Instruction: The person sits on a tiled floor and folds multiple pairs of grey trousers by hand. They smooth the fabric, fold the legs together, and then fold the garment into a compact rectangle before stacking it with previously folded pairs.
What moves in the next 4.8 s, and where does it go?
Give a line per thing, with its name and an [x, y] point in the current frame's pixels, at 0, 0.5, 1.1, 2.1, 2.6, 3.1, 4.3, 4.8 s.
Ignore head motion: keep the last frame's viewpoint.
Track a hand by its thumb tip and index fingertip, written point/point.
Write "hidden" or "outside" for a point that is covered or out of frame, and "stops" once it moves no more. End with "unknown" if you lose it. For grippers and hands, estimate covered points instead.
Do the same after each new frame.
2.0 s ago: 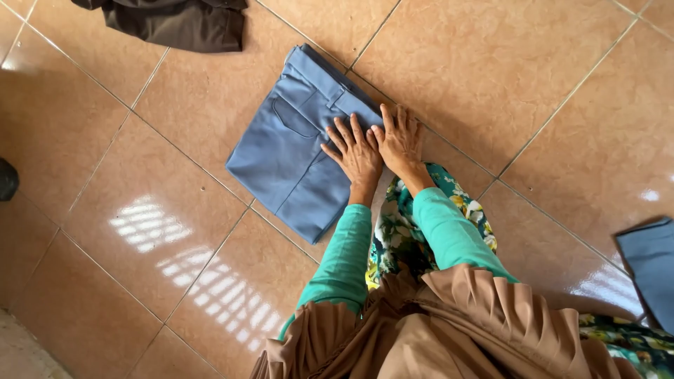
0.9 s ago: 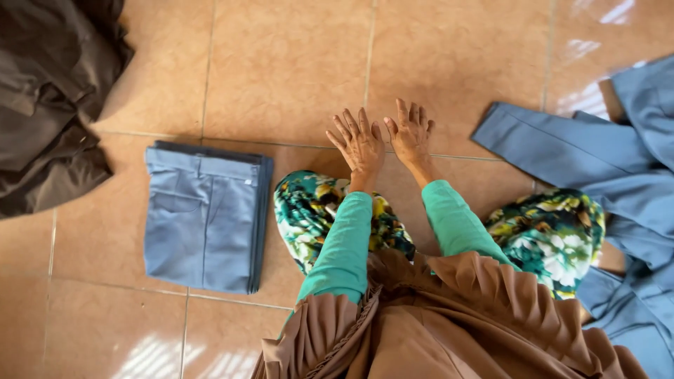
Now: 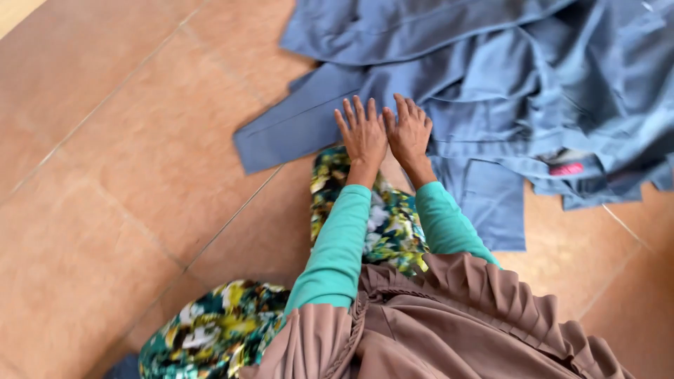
blue-grey trousers: [500, 74] [527, 55] [446, 68] [359, 64] [334, 60] [333, 55] [311, 52] [260, 103]
left hand: [381, 116]/[370, 99] [453, 123]/[450, 102] [426, 151]/[397, 141] [286, 125]/[271, 131] [246, 117]/[226, 96] [276, 127]/[253, 112] [183, 115]/[179, 100] [174, 216]/[173, 223]
right hand: [386, 109]/[397, 95] [502, 96]/[511, 84] [407, 93]/[410, 95] [266, 96]/[254, 77] [271, 69]/[244, 78] [253, 63]/[239, 72] [267, 77]/[275, 65] [239, 167]/[244, 175]

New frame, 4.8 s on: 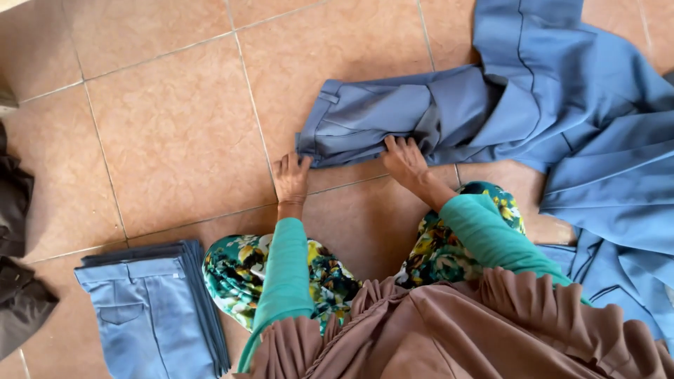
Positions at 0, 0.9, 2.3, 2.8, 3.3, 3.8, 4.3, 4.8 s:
blue-grey trousers: [463, 105] [368, 123] [311, 150] [306, 151] [302, 159] [295, 165] [310, 153] [295, 173]
left hand: [310, 158]/[306, 163] [296, 176]/[322, 191] [247, 186]/[264, 175] [251, 188]/[251, 196] [300, 189]/[294, 173] [288, 199]/[288, 195] [297, 191]/[291, 187] [250, 206]/[246, 205]
right hand: [390, 148]/[390, 158] [322, 159]/[312, 165] [380, 159]/[378, 155] [329, 204]/[305, 173] [325, 121]/[316, 115] [299, 113]/[297, 123] [317, 182]/[315, 184] [365, 119]/[351, 126]

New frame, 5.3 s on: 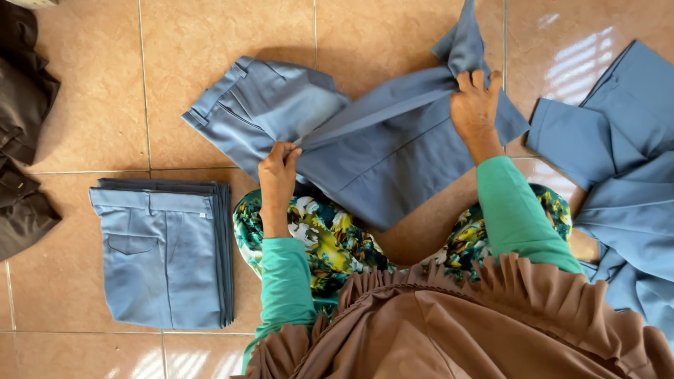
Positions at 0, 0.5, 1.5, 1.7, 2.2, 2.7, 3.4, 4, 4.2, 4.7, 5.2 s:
blue-grey trousers: [358, 137] [361, 125] [339, 112] [335, 86] [339, 118] [341, 121] [340, 118] [337, 117] stops
left hand: [298, 150]/[293, 149] [287, 150]/[284, 150] [303, 93]/[301, 94] [249, 111]/[243, 106] [274, 162]/[272, 168] [336, 86]/[331, 62] [342, 84]/[327, 76] [362, 149]/[360, 130] [361, 150]/[358, 131] [353, 162]/[353, 149] [338, 177]/[340, 166]
right hand: [463, 91]/[461, 97] [451, 87]/[451, 84] [506, 123]/[500, 118] [455, 134]/[442, 138] [451, 176]/[444, 186] [475, 127]/[489, 116] [456, 130]/[476, 107] [457, 142]/[483, 129] [449, 137]/[465, 124] [480, 135]/[490, 115] [482, 119]/[489, 122]

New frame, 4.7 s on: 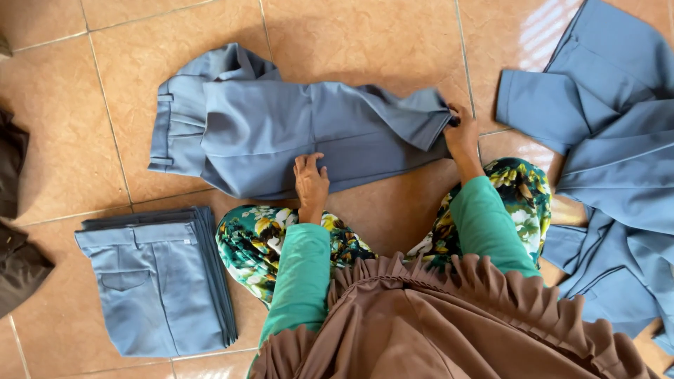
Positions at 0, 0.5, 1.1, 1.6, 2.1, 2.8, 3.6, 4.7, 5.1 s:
blue-grey trousers: [300, 128] [297, 130] [296, 136] [304, 134] [302, 138] [302, 132] [303, 131] [322, 129] [403, 120]
left hand: [324, 170]/[321, 157] [312, 186]/[312, 176] [306, 196]/[307, 196] [369, 154]/[370, 130] [335, 133]/[320, 114] [328, 130]/[309, 115] [354, 146]/[346, 127] [364, 154]/[349, 138] [470, 144]/[464, 123]
right hand: [445, 123]/[450, 102] [444, 107]/[452, 108] [437, 114]/[452, 106] [446, 125]/[461, 119] [375, 140]/[381, 115] [409, 114]/[420, 92] [390, 135]/[390, 116] [465, 112]/[473, 94] [594, 90]/[582, 64]

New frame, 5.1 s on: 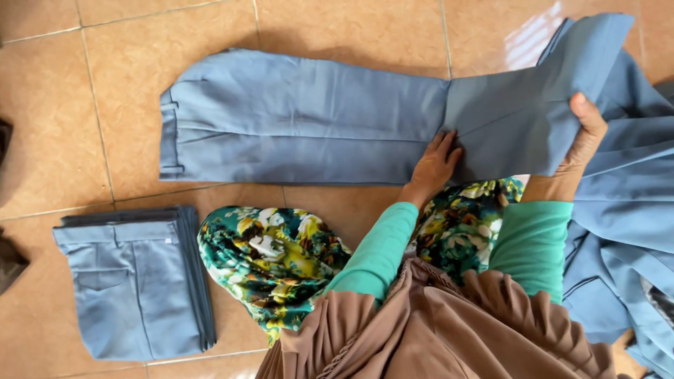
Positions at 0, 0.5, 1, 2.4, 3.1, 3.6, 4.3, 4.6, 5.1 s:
blue-grey trousers: [395, 124] [321, 122] [315, 126] [314, 131] [309, 128] [310, 125] [370, 125] [358, 128] [353, 136]
left hand: [459, 150]/[454, 130] [326, 119]/[346, 124] [330, 147]/[321, 148] [357, 122]/[353, 101] [350, 133]/[336, 112] [344, 151]/[330, 131] [391, 171]/[389, 155] [357, 147]/[357, 138] [299, 149]/[291, 147]
right hand: [575, 98]/[563, 75] [347, 116]/[361, 86] [380, 143]/[390, 122] [395, 111]/[399, 91] [389, 123]/[399, 102] [419, 129]/[444, 110] [463, 97]/[465, 79] [345, 123]/[351, 96] [322, 146]/[321, 127]

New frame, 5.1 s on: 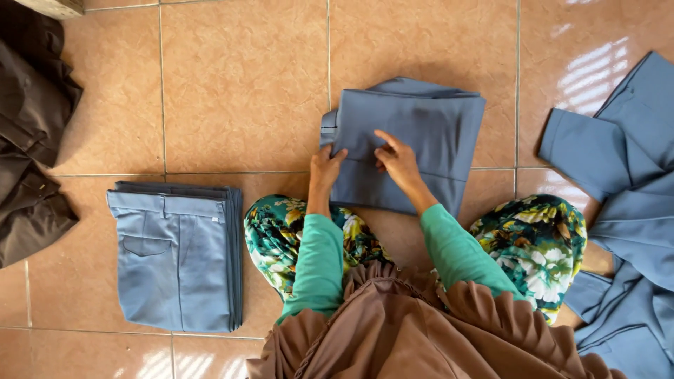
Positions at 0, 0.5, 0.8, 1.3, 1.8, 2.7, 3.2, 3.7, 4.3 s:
left hand: [348, 150]/[339, 147] [339, 107]/[326, 117] [352, 111]/[345, 111] [369, 118]/[378, 107] [381, 114]/[374, 89] [395, 93]/[391, 67] [366, 85]/[366, 63] [362, 136]/[354, 116] [365, 164]/[356, 144]
right hand: [375, 151]/[376, 132] [393, 146]/[401, 125] [393, 148]/[401, 127] [397, 142]/[403, 121] [432, 128]/[444, 108] [463, 105]/[476, 85] [453, 111]/[465, 91] [430, 158]/[436, 137] [414, 184]/[420, 162]

